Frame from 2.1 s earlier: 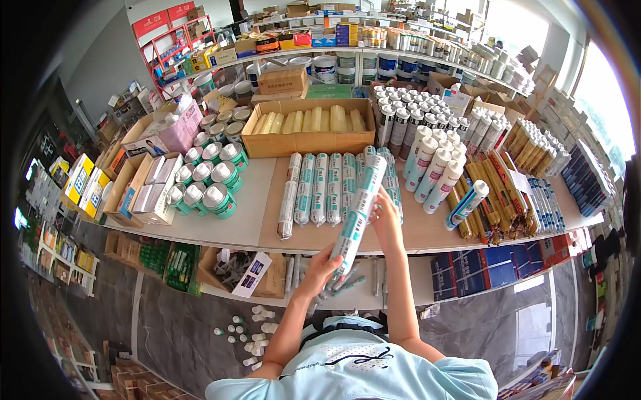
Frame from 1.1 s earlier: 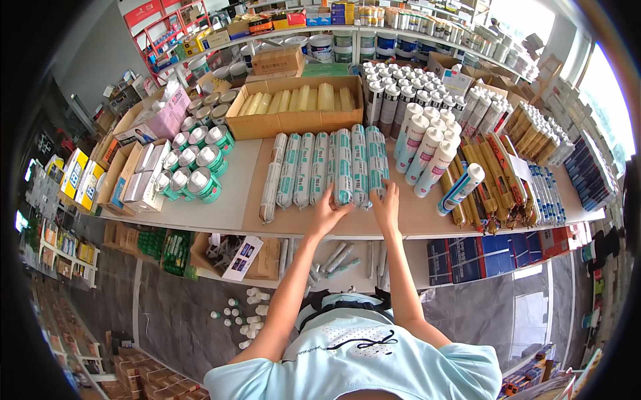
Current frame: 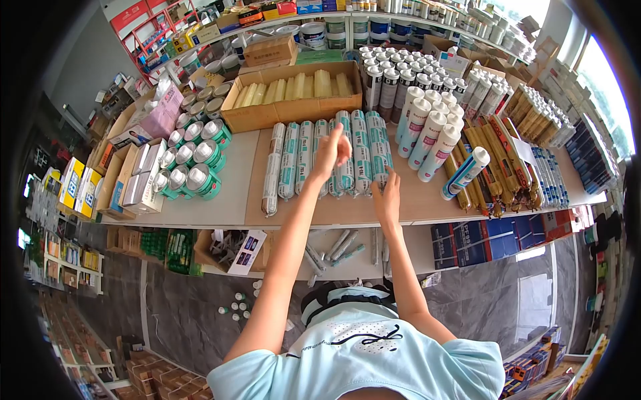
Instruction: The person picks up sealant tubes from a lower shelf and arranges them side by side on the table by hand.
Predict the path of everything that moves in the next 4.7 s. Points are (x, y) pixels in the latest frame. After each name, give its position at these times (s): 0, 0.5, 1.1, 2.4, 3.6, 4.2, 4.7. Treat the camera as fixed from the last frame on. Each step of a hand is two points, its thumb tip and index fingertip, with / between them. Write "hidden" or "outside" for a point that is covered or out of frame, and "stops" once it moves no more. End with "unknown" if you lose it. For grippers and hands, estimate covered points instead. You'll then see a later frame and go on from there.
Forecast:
left hand: (339, 126)/(347, 158) (359, 140)/(353, 171) (346, 161)/(340, 150) (355, 187)/(343, 158) (348, 256)/(353, 233) (397, 311)/(409, 288) (421, 335)/(434, 319)
right hand: (376, 183)/(388, 168) (378, 184)/(390, 169) (376, 183)/(390, 175) (376, 183)/(391, 177) (377, 236)/(394, 222) (410, 288)/(425, 271) (434, 314)/(444, 300)

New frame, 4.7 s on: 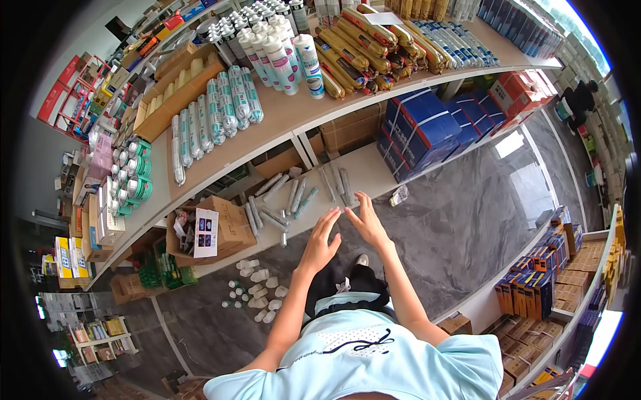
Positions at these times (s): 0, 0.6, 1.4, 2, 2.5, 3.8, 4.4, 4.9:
white and teal sausage sealant tube: (347, 186) (347, 186) (347, 186) (347, 186) (346, 185) (365, 199) (368, 193) (372, 157)
left hand: (339, 236)/(340, 212) (331, 211)/(329, 195) (353, 201)/(352, 196) (351, 205)/(347, 202) (354, 201)/(346, 199) (356, 213)/(356, 215) (341, 212)/(346, 211) (322, 184)/(320, 173)
right hand: (348, 209)/(357, 192) (353, 195)/(364, 184) (362, 203)/(370, 196) (362, 208)/(367, 201) (365, 205)/(368, 199) (374, 191)/(366, 204) (389, 171)/(384, 181) (419, 128)/(414, 136)

